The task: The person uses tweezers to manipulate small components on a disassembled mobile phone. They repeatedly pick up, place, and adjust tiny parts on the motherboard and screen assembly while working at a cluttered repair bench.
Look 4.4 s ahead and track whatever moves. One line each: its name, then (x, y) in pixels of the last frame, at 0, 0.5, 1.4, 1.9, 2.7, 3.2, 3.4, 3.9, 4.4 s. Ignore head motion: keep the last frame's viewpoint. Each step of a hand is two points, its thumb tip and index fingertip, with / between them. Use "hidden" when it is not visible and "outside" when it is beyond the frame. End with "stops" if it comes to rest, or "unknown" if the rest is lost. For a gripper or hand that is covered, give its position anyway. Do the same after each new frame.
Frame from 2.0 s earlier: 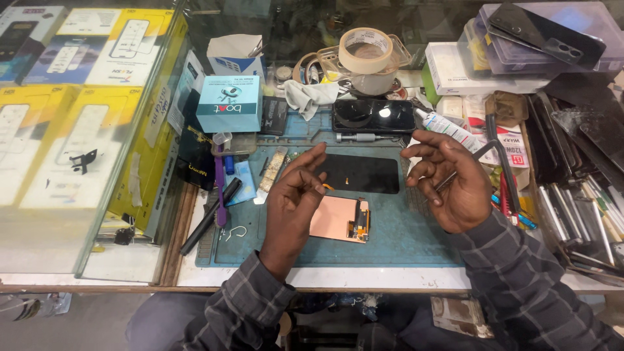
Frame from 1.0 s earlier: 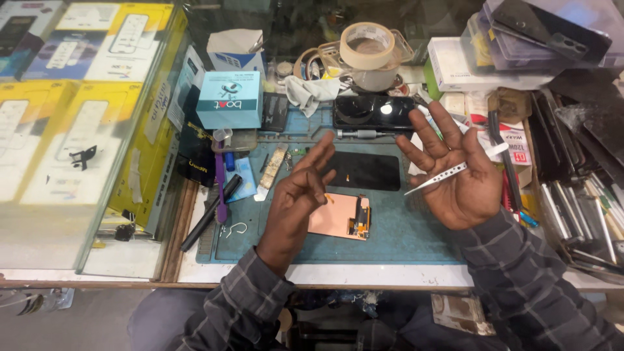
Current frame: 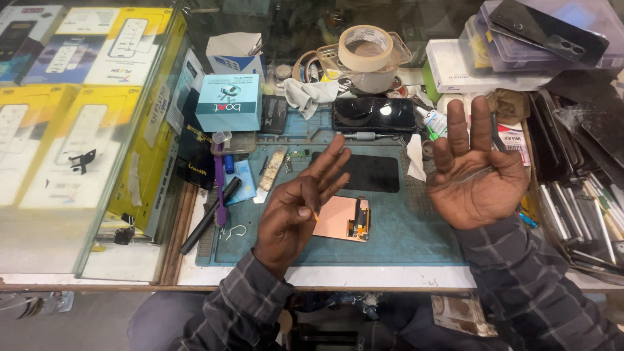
metal tweezers: (471, 176) (453, 181) (411, 222) (407, 220) hidden hidden hidden hidden (421, 177)
small bent orange flex cable: (315, 215) (334, 211) (363, 203) (365, 201) (363, 202) (364, 202) (363, 201) (359, 198) (354, 192)
left hand: (310, 209)/(308, 216) (332, 195)/(332, 199) (357, 205)/(360, 198) (357, 209)/(362, 201) (362, 212)/(363, 204) (361, 213)/(360, 208) (360, 210)/(358, 205) (352, 202)/(353, 200) (348, 196)/(351, 196)
right hand: (501, 153)/(479, 105) (478, 166)/(466, 110) (375, 208)/(376, 195) (374, 210)/(375, 194) (374, 216)/(373, 205) (374, 216)/(371, 207) (372, 215)/(372, 204) (398, 190)/(380, 186) (401, 180)/(389, 165)

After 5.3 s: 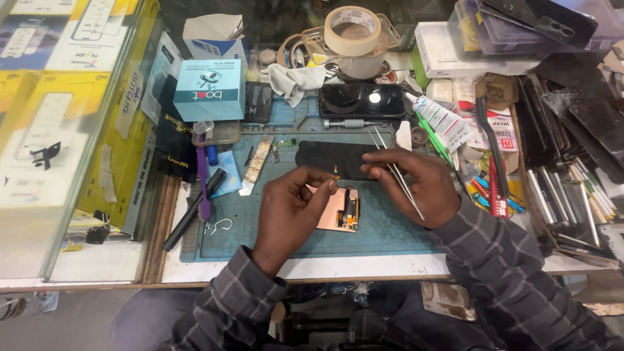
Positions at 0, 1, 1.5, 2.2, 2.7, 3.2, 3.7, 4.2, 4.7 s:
metal tweezers: (399, 176) (384, 199) (384, 198) (384, 198) (383, 201) (387, 196) (385, 204) (386, 199) (388, 196)
small bent orange flex cable: (336, 178) (350, 192) (348, 190) (348, 188) (348, 191) (349, 190) (351, 194) (350, 193) (349, 189)
left hand: (332, 183)/(332, 181) (344, 198)/(342, 193) (338, 192)/(340, 193) (337, 188)/(340, 187) (340, 194)/(339, 199) (336, 200)/(341, 188) (347, 199)/(347, 202) (342, 192)/(343, 198) (335, 191)/(342, 183)
right hand: (376, 173)/(368, 158) (358, 198)/(357, 187) (359, 197)/(357, 186) (359, 196)/(358, 185) (359, 200)/(358, 190) (359, 196)/(361, 186) (359, 211)/(357, 200) (359, 205)/(356, 188) (362, 198)/(359, 185)

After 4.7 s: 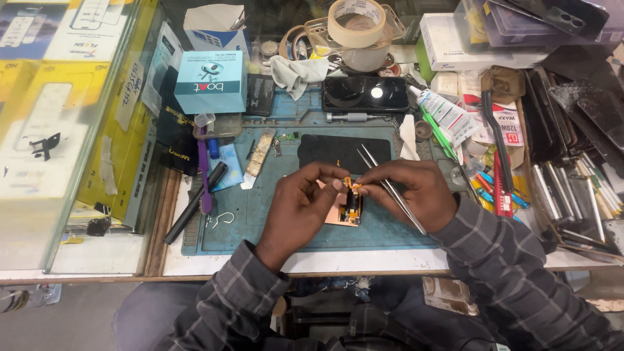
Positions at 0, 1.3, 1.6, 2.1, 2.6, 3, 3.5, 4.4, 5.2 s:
metal tweezers: (392, 191) (393, 189) (393, 190) (393, 190) (393, 190) (396, 184) (396, 174) (404, 158) (393, 165)
small bent orange flex cable: (352, 183) (351, 182) (352, 182) (351, 183) (351, 183) (355, 176) (365, 164) (359, 171) (357, 169)
left hand: (338, 185)/(345, 177) (344, 192)/(343, 175) (344, 193)/(343, 174) (343, 191)/(343, 176) (345, 192)/(343, 176) (342, 190)/(341, 173) (346, 193)/(346, 186) (349, 206)/(347, 205) (352, 210)/(349, 208)
right hand: (365, 192)/(363, 180) (366, 191)/(365, 177) (367, 190)/(366, 178) (365, 191)/(365, 178) (365, 191)/(365, 178) (369, 183)/(369, 171) (375, 170)/(376, 160) (379, 169)/(374, 161) (371, 171)/(365, 164)

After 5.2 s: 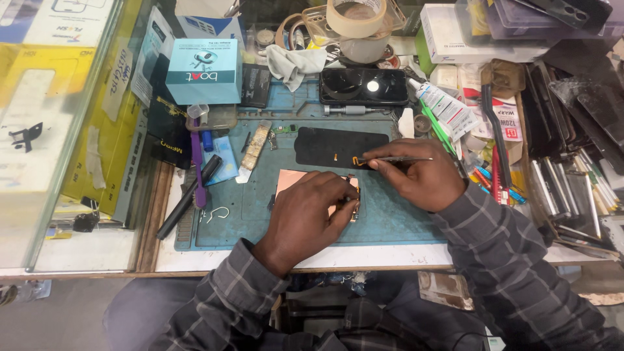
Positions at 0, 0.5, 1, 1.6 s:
metal tweezers: (395, 159) (396, 160) (410, 147) (422, 161)
left hand: (353, 204)/(350, 202) (354, 206)/(351, 204) (354, 204)/(351, 200) (325, 181)/(311, 162)
right hand: (373, 165)/(366, 157) (372, 165)/(368, 158) (386, 151)/(382, 141) (398, 156)/(394, 153)

